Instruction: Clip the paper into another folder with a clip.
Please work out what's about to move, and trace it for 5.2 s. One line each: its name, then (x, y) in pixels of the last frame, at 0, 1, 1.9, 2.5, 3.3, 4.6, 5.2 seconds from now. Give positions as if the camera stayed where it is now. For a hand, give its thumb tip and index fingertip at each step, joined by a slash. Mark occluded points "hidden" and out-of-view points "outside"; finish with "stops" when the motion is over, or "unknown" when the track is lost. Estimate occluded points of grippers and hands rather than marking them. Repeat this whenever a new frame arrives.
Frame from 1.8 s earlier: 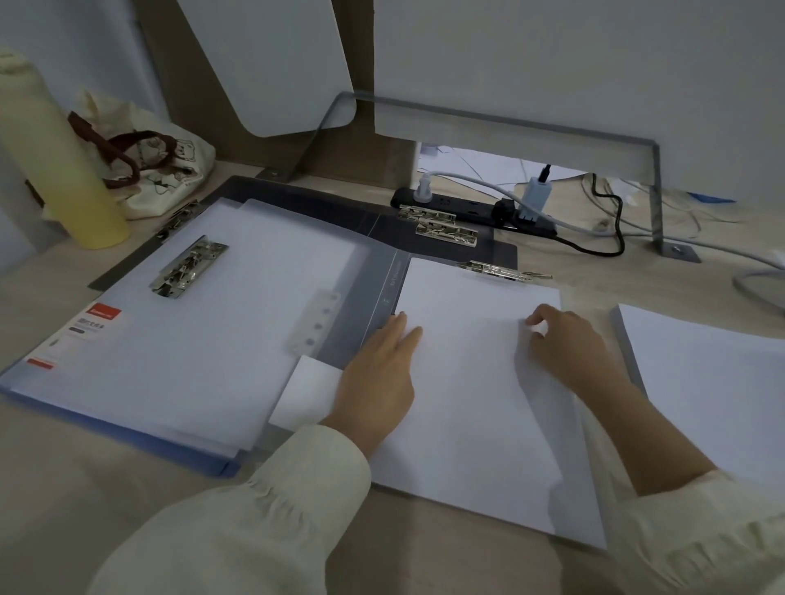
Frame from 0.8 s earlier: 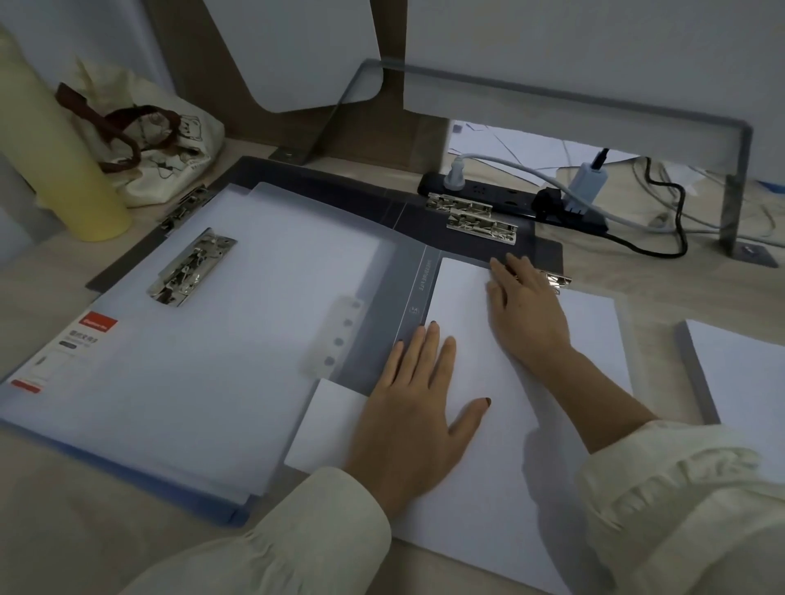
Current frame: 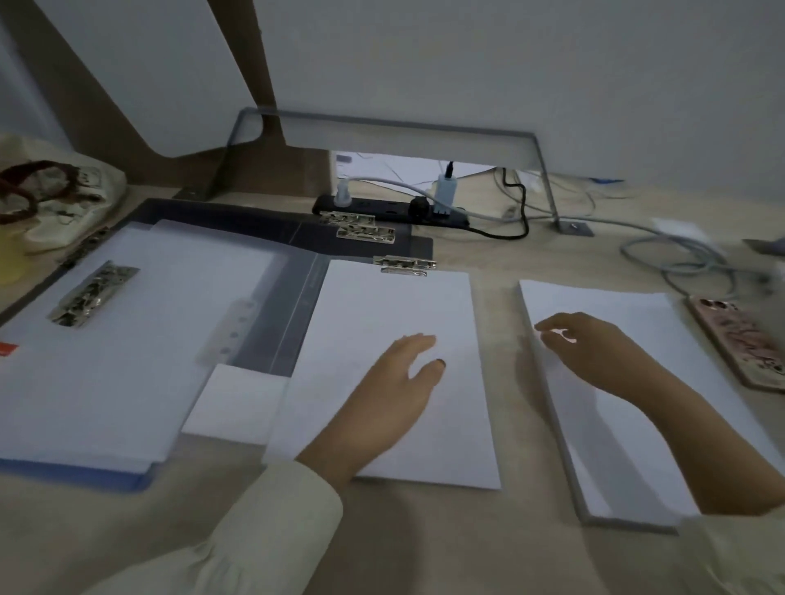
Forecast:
translucent white clip folder: (270, 319) (270, 319) (270, 319) (270, 319) (270, 319) (114, 413) (108, 409)
white paper sheets: hidden hidden (669, 393) (678, 389) (499, 339) (226, 360) (210, 359)
left hand: (441, 354)/(441, 328) (553, 372)/(562, 370) (543, 391)/(561, 375) (553, 372)/(568, 362) (414, 335)/(427, 317) (64, 344)/(94, 345) (88, 276)/(89, 285)
right hand: (540, 332)/(532, 329) (582, 362)/(579, 362) (565, 368)/(574, 354) (583, 365)/(582, 370) (575, 348)/(557, 340) (282, 349)/(274, 340) (274, 351)/(262, 341)

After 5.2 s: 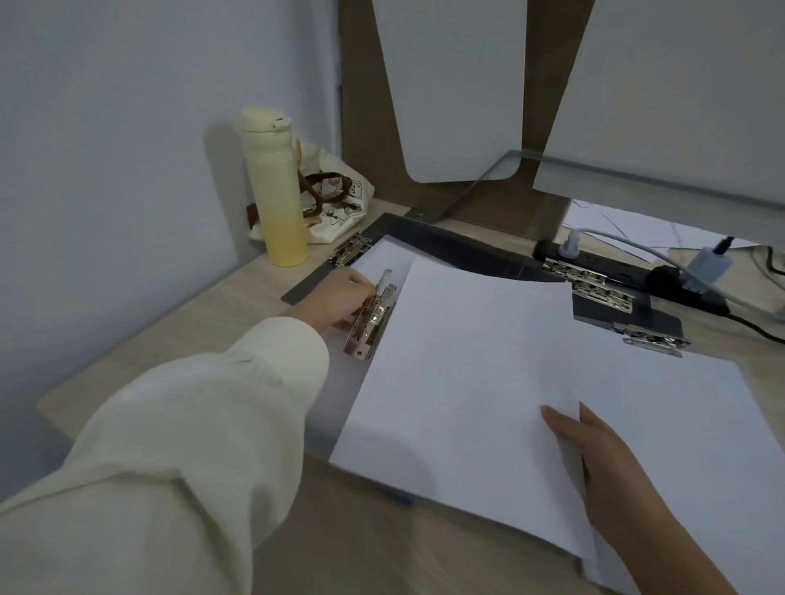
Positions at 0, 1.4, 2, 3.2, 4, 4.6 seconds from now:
translucent white clip folder: (337, 393) (431, 415) (431, 412) (705, 431) (543, 342) (399, 339)
white paper sheets: (687, 454) (687, 454) (687, 454) outside hidden hidden
white paper sheets: (466, 393) (453, 385) (448, 389) (769, 457) (574, 362) (386, 346)
left hand: (377, 283)/(377, 290) (369, 290)/(369, 335) (361, 343)/(370, 354) (638, 468)/(606, 436) (502, 329)/(488, 331) (263, 332)/(263, 355)
right hand: (537, 409)/(524, 393) (511, 396)/(501, 379) (511, 395)/(505, 380) outside (690, 455)/(670, 415) (460, 395)/(460, 366)

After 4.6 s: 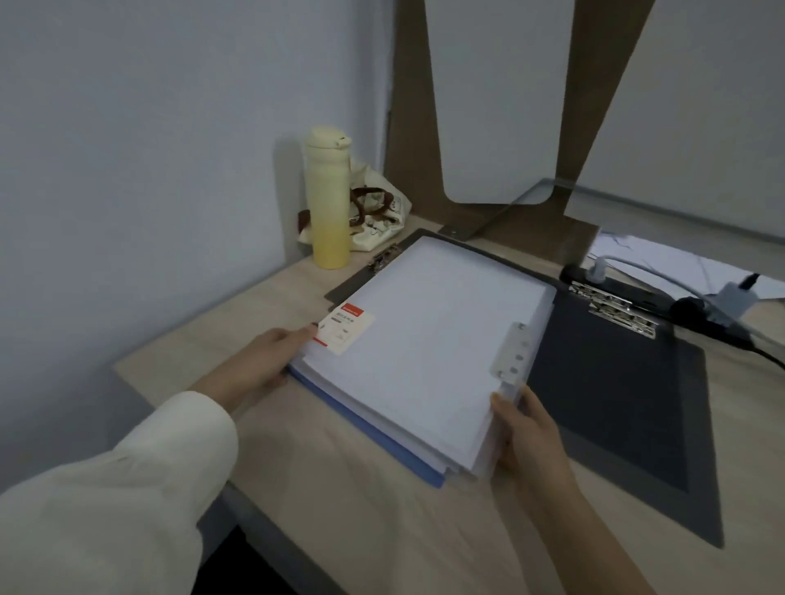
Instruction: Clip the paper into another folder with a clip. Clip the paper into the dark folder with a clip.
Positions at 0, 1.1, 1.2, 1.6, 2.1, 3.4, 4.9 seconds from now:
translucent white clip folder: (429, 343) (439, 335) (440, 336) (334, 339) (245, 327) (380, 351) (354, 302)
white paper sheets: (423, 343) (432, 335) (434, 336) (326, 340) (234, 331) (379, 352) hidden
stacked blue and clear folders: (374, 429) (394, 399) (395, 394) (269, 438) (154, 465) (341, 403) (349, 411)
dark clip folders: (577, 368) (577, 368) (577, 368) (553, 357) (536, 340) (573, 370) (570, 416)
left hand: (314, 321)/(310, 343) (394, 354)/(391, 336) (399, 354)/(393, 336) (268, 393)/(255, 353) (138, 393)/(124, 369) (339, 362)/(337, 349) (355, 394)/(350, 382)
right hand: (489, 393)/(490, 369) (526, 428)/(502, 426) (534, 426)/(513, 421) (446, 391)/(473, 356) (455, 356)/(462, 342) (544, 456)/(520, 375) (498, 522)/(512, 503)

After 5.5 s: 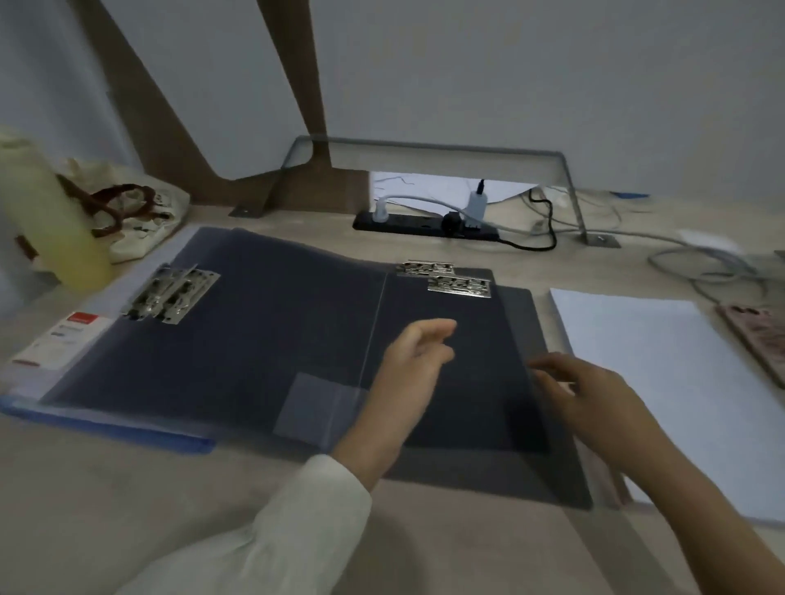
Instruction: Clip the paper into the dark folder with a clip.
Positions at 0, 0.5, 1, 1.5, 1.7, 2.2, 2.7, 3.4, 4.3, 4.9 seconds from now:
white paper sheets: hidden hidden (703, 378) (696, 382) (695, 380) (696, 382) (695, 383) (700, 383) (457, 404) (441, 405)
left hand: (446, 348)/(463, 320) (599, 365)/(597, 365) (602, 362)/(611, 351) (599, 375)/(602, 355) (600, 377)/(605, 355) (604, 378)/(606, 354) (602, 377)/(605, 355) (626, 362)/(619, 371) (390, 373)/(400, 377) (385, 375)/(382, 389)
right hand: (531, 368)/(517, 356) (634, 386)/(627, 383) (618, 372)/(625, 373) (613, 375)/(622, 372) (609, 377)/(622, 374) (614, 375)/(621, 374) (610, 376)/(622, 372) (630, 367)/(628, 377) (525, 390)/(533, 347) (443, 283)/(440, 266)

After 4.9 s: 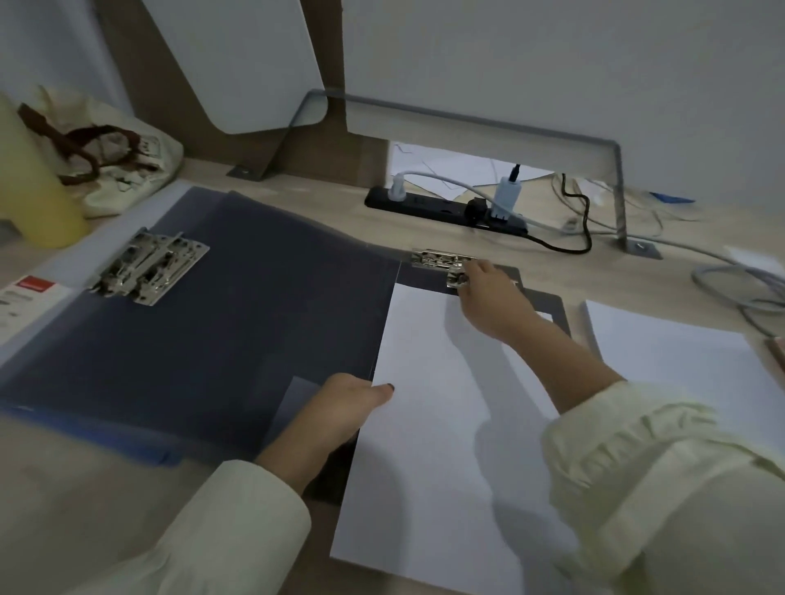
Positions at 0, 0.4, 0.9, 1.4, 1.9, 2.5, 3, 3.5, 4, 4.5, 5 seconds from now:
white paper sheets: (454, 429) (461, 421) (459, 420) (463, 426) (460, 420) (476, 407) (480, 403) (476, 399) (476, 396) (475, 402) (470, 401)
left hand: (391, 386)/(387, 403) (394, 385)/(383, 399) (395, 384)/(384, 401) (392, 386)/(397, 401) (387, 382)/(397, 389) (387, 370)/(373, 393) (380, 354)/(369, 369) (382, 351)/(366, 367) (384, 352)/(365, 365) (409, 374)/(406, 328) (420, 387)/(393, 356)
right hand: (467, 283)/(464, 262) (460, 281)/(457, 267) (502, 257)/(506, 251) (485, 302)/(475, 275) (551, 327)/(550, 334) (541, 348)/(540, 358) (541, 340)/(549, 358) (565, 338)/(557, 348) (559, 336)/(568, 340) (554, 302)/(555, 299) (473, 274)/(469, 247)

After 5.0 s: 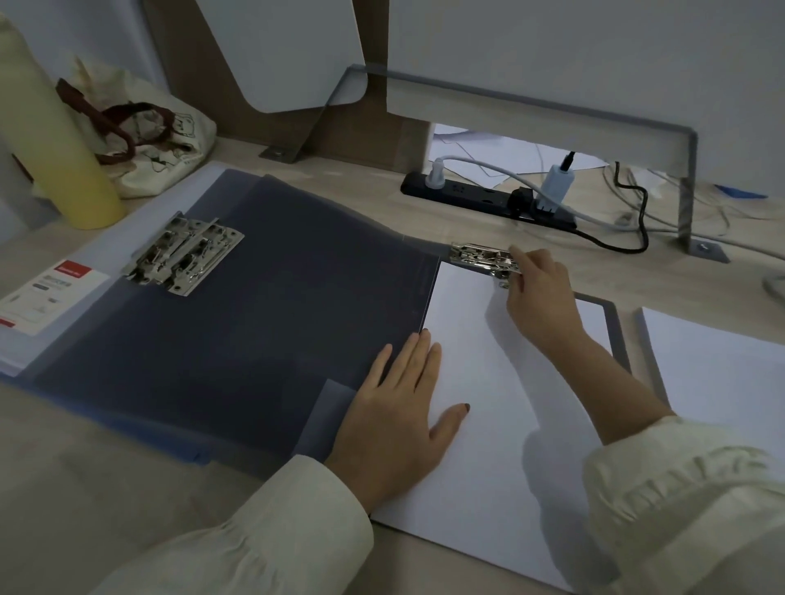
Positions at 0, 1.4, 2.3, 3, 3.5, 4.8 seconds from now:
dark clip folders: (368, 331) (368, 331) (368, 331) (368, 331) (368, 331) (251, 309)
white paper sheets: (509, 411) (556, 420) stops
white paper sheets: hidden hidden outside outside outside (353, 361)
left hand: (459, 396)/(428, 358) (704, 459)/(706, 456) (710, 439)/(733, 429) (742, 445)/(720, 404) (736, 452)/(718, 430) (168, 267)/(174, 292)
right hand: (519, 273)/(514, 243) (765, 451)/(739, 433) (741, 438)/(723, 428) (761, 440)/(758, 462) outside/(766, 449) (415, 354)/(408, 336)

